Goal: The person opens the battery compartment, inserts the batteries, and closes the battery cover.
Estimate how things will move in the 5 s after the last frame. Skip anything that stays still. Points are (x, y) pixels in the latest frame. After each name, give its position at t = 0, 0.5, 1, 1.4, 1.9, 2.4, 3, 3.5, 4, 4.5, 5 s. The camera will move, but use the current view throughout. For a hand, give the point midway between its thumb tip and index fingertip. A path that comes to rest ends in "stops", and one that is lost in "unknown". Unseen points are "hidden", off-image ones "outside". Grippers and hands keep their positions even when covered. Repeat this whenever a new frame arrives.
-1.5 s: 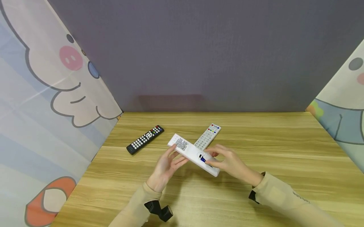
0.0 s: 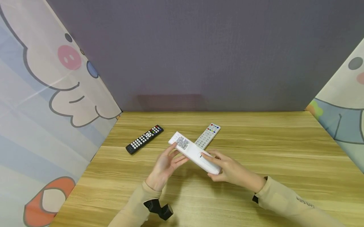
white remote with red and blue top buttons: (195, 153) (194, 152) (194, 151) (194, 153) (193, 154) (192, 153) (178, 149) (167, 144) (160, 143) stops
left hand: (176, 146) (177, 144) (180, 145) (182, 143) (182, 143) (181, 142) (171, 133) (171, 132) (168, 134) (167, 137) (169, 139)
right hand: (206, 168) (205, 167) (205, 167) (204, 166) (204, 166) (206, 168) (222, 168) (235, 161) (243, 157) (247, 156) (247, 157)

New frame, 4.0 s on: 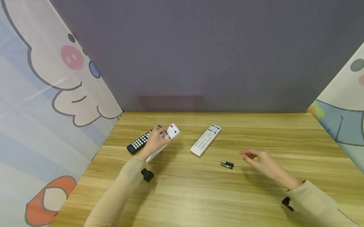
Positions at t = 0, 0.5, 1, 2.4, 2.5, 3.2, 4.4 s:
left hand: (169, 135) (168, 137) (170, 139) (171, 134) (173, 132) (187, 131) (208, 137)

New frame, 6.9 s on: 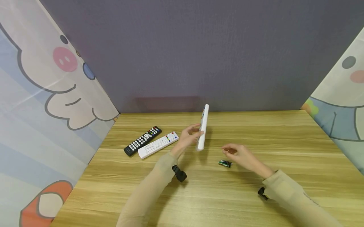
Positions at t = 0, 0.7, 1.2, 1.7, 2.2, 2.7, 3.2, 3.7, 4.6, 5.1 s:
white remote with gray keypad: (203, 127) (205, 127) (206, 128) (206, 131) (207, 134) (205, 140) (204, 145) (204, 146) (204, 148) (204, 150)
left hand: (202, 129) (203, 129) (204, 132) (204, 135) (205, 137) (196, 134) (189, 133) (187, 136) (187, 138) (186, 139)
right hand: (224, 153) (219, 151) (219, 151) (218, 153) (218, 154) (219, 159) (219, 162) (220, 165) (219, 169) (218, 169)

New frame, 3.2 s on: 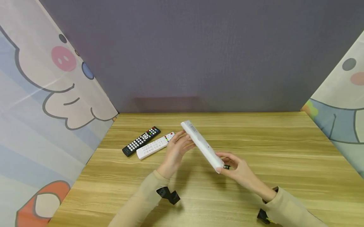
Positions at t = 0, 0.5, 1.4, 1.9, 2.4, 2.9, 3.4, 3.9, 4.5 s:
white remote with gray keypad: (203, 146) (203, 148) (203, 150) (202, 151) (202, 153) (203, 154) stops
white battery cover: (216, 158) (217, 159) (217, 162) (216, 163) (216, 163) stops
left hand: (188, 134) (186, 137) (186, 139) (185, 140) (186, 142) (186, 142) (188, 142) stops
right hand: (218, 164) (218, 167) (217, 171) (216, 171) (212, 167) (210, 167) (210, 169) stops

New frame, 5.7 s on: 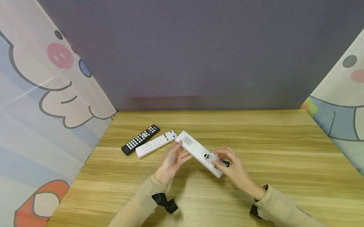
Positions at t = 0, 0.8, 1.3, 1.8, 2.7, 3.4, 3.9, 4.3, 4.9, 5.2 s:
white remote with gray keypad: (200, 154) (196, 154) (191, 154) (188, 155) stops
white battery cover: (215, 158) (227, 150) (235, 153) (240, 155) (241, 156) (242, 157) stops
left hand: (183, 143) (177, 144) (173, 144) stops
right hand: (214, 161) (227, 153) (236, 155) (241, 157) (241, 159) (239, 159) (235, 158) (229, 159) (226, 161) (225, 162)

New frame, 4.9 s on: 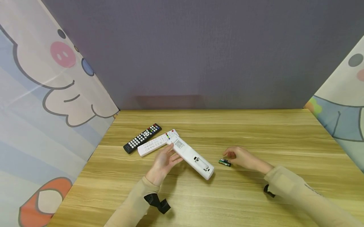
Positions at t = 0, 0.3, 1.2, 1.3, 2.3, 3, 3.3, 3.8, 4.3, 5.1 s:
black battery: (226, 161) (225, 160) (227, 158) (227, 157) (223, 155) (215, 160) (210, 162) (209, 164) (207, 165) (207, 167)
right hand: (228, 161) (227, 162) (227, 161) (227, 161) (223, 157) (213, 161) (209, 162) (207, 164) (206, 167) (206, 176)

